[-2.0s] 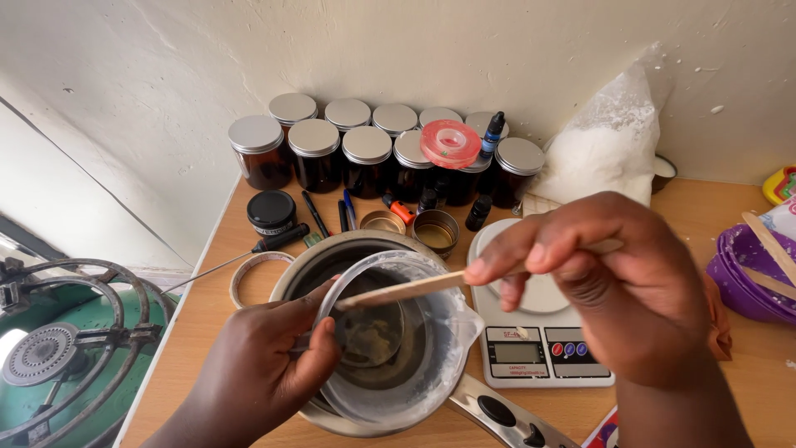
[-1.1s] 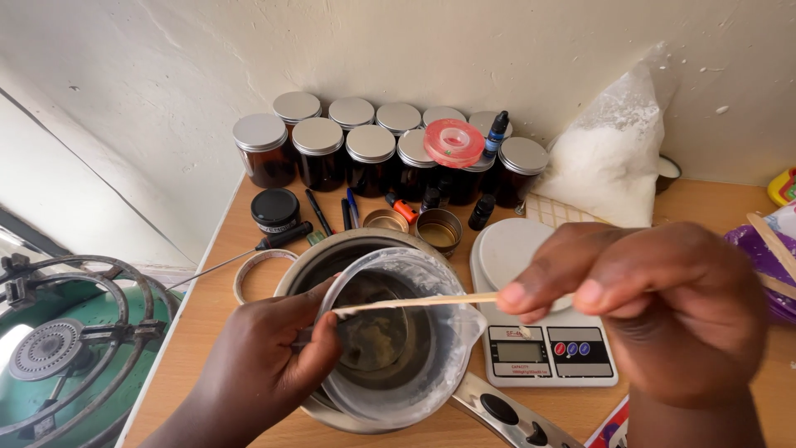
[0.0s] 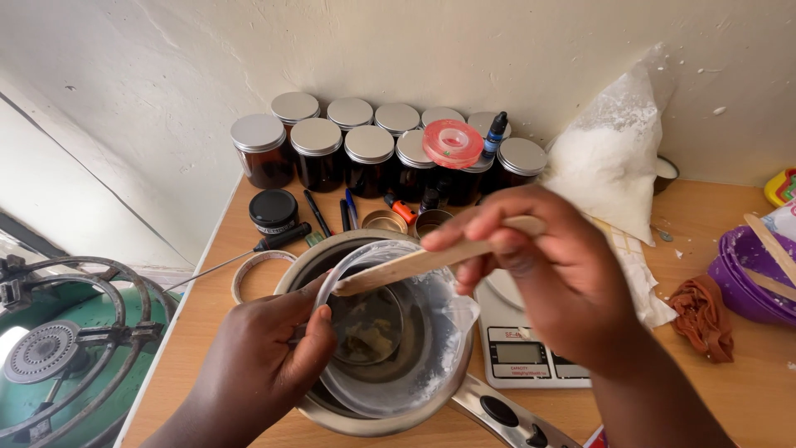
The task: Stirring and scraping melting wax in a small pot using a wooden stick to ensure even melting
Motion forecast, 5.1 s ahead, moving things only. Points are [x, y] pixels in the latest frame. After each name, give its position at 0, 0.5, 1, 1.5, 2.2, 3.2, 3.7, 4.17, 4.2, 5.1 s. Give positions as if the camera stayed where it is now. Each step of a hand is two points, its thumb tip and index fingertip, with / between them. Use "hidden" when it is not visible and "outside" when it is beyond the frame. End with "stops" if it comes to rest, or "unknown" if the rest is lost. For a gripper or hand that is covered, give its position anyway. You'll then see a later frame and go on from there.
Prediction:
wooden stirring stick: [438, 256] [440, 254] [474, 242] [509, 204] [558, 215] [571, 233] [537, 231] [478, 253] [468, 263] [418, 283]
clear plastic measuring jug: [393, 329] [398, 334] [393, 329] [390, 330] [377, 313] [373, 307] [375, 309] [383, 315] [384, 316] [391, 326]
left hand: [327, 312]/[352, 293] [334, 317]/[358, 269] [321, 307]/[321, 339] [329, 316]/[349, 319] [304, 290]/[273, 328] [304, 289]/[288, 327] [307, 292]/[285, 330] [315, 297]/[285, 337] [315, 297]/[285, 337] [329, 312]/[350, 267]
right hand: [500, 240]/[473, 241] [491, 241]/[461, 238] [520, 201]/[509, 197] [563, 148]/[562, 156] [633, 189]/[619, 169] [639, 193]/[636, 186] [591, 207]/[587, 197] [546, 255]/[510, 246] [536, 265]/[493, 264] [436, 281]/[405, 264]

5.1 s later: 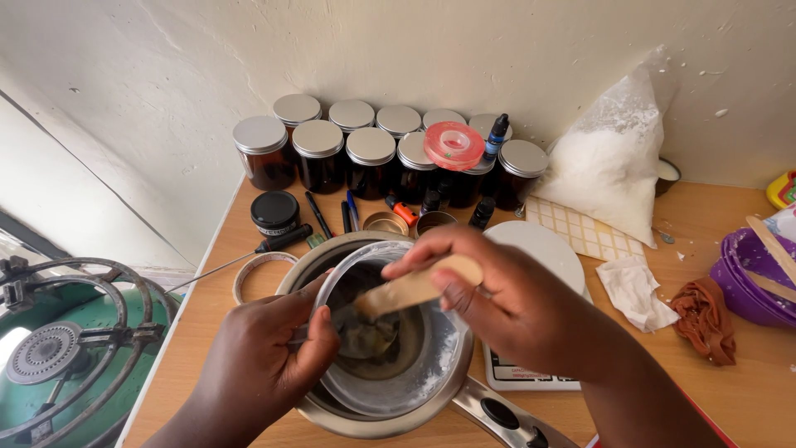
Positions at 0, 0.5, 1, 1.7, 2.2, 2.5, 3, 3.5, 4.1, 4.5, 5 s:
wooden stirring stick: [418, 286] [425, 293] [429, 294] [428, 285] [424, 282] [416, 310] [416, 297] [405, 314] [437, 280] [426, 283] [423, 282]
right hand: [436, 284]/[405, 267] [440, 285]/[409, 283] [440, 280]/[415, 284] [437, 279]/[417, 276] [439, 271]/[423, 269] [422, 297]/[413, 304] [438, 270]/[424, 267] [401, 331]/[395, 300] [441, 263]/[446, 265] [436, 278]/[438, 264] [428, 278]/[428, 268]

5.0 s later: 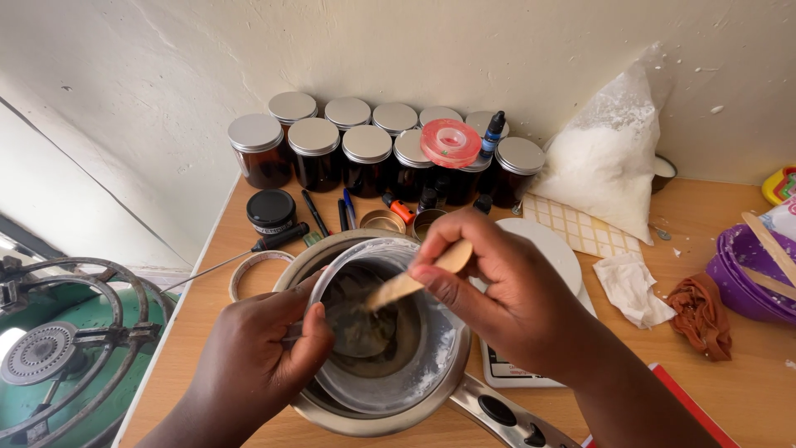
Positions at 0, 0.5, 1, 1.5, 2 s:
wooden stirring stick: [418, 279] [426, 284] [419, 277] [427, 286] [408, 300]
right hand: [423, 275]/[423, 264] [433, 262]/[437, 262] [426, 270]/[431, 265] [427, 271]/[430, 270] [422, 292]/[395, 265]

